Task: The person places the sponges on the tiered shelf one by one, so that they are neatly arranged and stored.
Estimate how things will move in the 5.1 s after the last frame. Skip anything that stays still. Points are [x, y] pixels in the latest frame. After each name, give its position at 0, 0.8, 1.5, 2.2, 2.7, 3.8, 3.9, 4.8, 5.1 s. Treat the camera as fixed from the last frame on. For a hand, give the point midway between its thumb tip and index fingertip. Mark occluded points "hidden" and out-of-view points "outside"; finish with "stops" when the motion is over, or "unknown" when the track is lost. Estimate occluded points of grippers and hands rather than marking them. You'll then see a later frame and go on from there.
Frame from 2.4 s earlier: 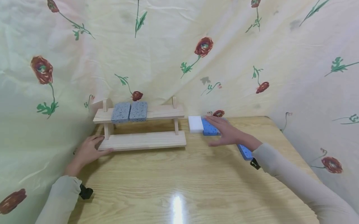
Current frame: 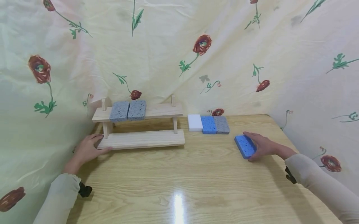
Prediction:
blue sponge: [246, 146] [246, 146] [241, 145] [233, 142] [229, 136] [214, 122] [212, 121] [194, 112] [187, 110]
right hand: [252, 146] [253, 146] [248, 146] [240, 142] [237, 136] [223, 122] [221, 121] [202, 113] [195, 111]

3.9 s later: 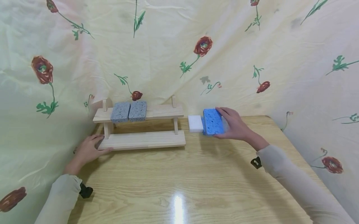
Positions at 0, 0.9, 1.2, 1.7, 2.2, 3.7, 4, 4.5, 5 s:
blue sponge: [213, 122] [195, 113] [188, 111] [180, 109] [174, 106] [158, 107] [157, 108] stops
right hand: [222, 122] [203, 114] [196, 111] [188, 109] [181, 107] [165, 107] stops

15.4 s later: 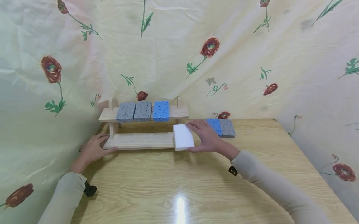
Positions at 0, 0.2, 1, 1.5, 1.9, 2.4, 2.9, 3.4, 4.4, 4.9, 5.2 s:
white sponge: [183, 137] [178, 138] [160, 140] [151, 141] [144, 141] [136, 141] [133, 141] [130, 140] [126, 140] stops
right hand: [192, 137] [187, 138] [169, 140] [160, 140] [152, 140] [146, 141] [141, 140] [139, 139] [135, 139] stops

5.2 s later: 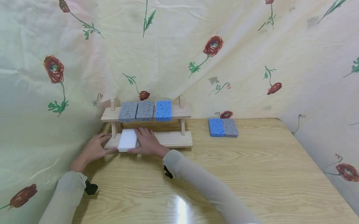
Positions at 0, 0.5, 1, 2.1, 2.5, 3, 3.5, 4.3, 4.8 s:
right hand: [136, 139] [137, 139] [137, 139] [142, 141] [148, 142] unknown

